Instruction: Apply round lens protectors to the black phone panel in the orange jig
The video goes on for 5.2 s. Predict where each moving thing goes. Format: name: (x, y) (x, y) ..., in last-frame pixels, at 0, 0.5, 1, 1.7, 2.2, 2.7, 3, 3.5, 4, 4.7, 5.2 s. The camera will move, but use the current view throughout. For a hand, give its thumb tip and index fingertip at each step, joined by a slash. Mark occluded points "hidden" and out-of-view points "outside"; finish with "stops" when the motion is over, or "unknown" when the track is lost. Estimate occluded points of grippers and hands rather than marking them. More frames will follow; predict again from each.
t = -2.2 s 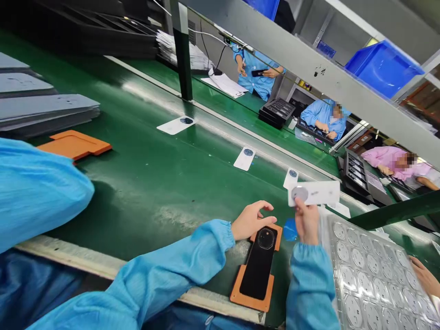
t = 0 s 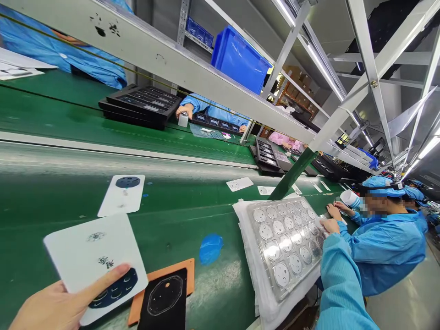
white phone back panel: hidden hidden (51, 298) (25, 327) (118, 306) (115, 315) (145, 294) (101, 291) (171, 324) outside outside
round white lens protector: hidden (282, 240) (196, 277) (152, 309) (130, 325) stops

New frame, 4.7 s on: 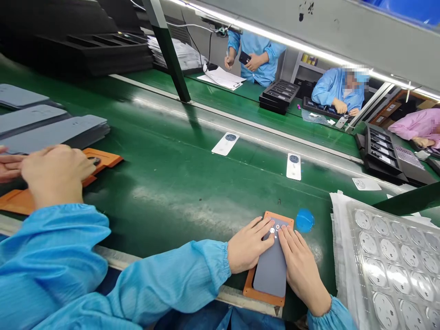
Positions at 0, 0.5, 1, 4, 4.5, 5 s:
white phone back panel: (273, 258) (272, 255) (305, 251) (309, 162) stops
white phone back panel: (294, 166) (294, 166) (294, 166) hidden hidden (246, 203)
left hand: (262, 248)/(273, 236) (260, 263)/(272, 243) (271, 238)/(274, 226) unknown
right hand: (289, 250)/(279, 231) (290, 268)/(278, 242) unknown

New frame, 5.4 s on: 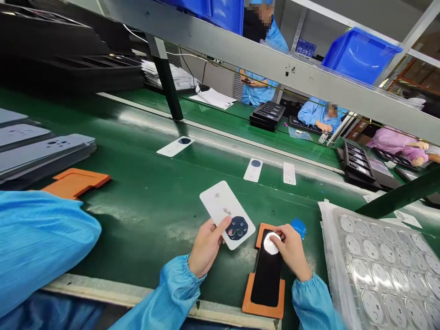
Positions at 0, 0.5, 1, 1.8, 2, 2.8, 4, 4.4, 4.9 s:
white phone back panel: (228, 214) (236, 210) (258, 231) (261, 233) (267, 231) (275, 259) (269, 268) (270, 266) (275, 267)
left hand: (233, 217)/(234, 214) (247, 219)/(247, 217) (266, 235)/(271, 224) (264, 237)/(270, 223) (267, 239)/(273, 225) (264, 253)/(277, 244) (260, 264)/(270, 249) (257, 272)/(269, 254) (259, 269)/(271, 240)
right hand: (273, 235)/(272, 234) (275, 249)/(272, 237) (275, 231)/(272, 229) (274, 232)/(271, 230) (277, 232)/(272, 228) (296, 254)/(290, 241) (283, 267)/(274, 245) (289, 277)/(274, 250) (286, 273)/(274, 256)

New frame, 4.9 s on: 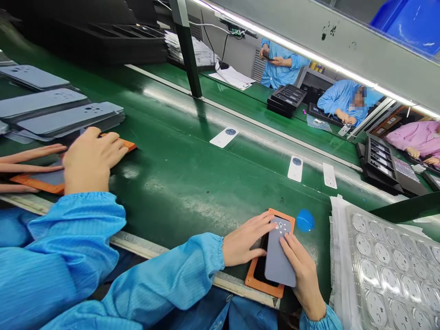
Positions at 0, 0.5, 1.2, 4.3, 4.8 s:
white phone back panel: (280, 251) (306, 248) (302, 174) (315, 176) (315, 176)
white phone back panel: (296, 169) (296, 169) hidden hidden (238, 186)
round white lens protector: hidden hidden (283, 174) (304, 171) (304, 171)
round white lens protector: hidden hidden hidden (394, 272) (278, 228)
left hand: (264, 250)/(278, 225) (292, 248)/(295, 248) (271, 185)/(270, 183) unknown
right hand: (290, 259)/(280, 241) (309, 245)/(303, 247) (280, 178)/(282, 175) (394, 273)/(399, 266) (280, 234)/(274, 226)

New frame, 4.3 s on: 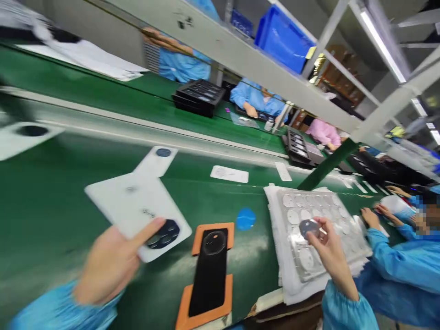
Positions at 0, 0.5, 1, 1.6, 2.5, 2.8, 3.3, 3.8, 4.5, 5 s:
white phone back panel: hidden (115, 225) (134, 223) (185, 237) (190, 252) (190, 254) (200, 241) (167, 229) (213, 266) (212, 272)
round white lens protector: (309, 229) (208, 246) (208, 246) (200, 251) (200, 251) (200, 251) (200, 251) (200, 251) hidden hidden
right hand: (309, 230)/(312, 223) (212, 251)/(203, 247) (210, 256)/(202, 247) (204, 239)/(207, 233) (203, 239)/(198, 237) (206, 238)/(200, 235) (207, 234)/(203, 236) (259, 219)/(259, 223) (232, 260)/(219, 251) (229, 262)/(215, 245)

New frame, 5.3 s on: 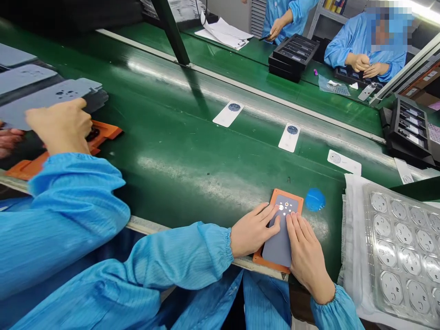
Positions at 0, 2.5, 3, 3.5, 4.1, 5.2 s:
white phone back panel: (281, 231) (357, 148) stops
white phone back panel: (289, 138) hidden hidden (244, 169) (227, 182) (261, 188)
round white lens protector: hidden hidden hidden (400, 256) (284, 212) (284, 214)
right hand: (295, 244)/(287, 218) outside unknown

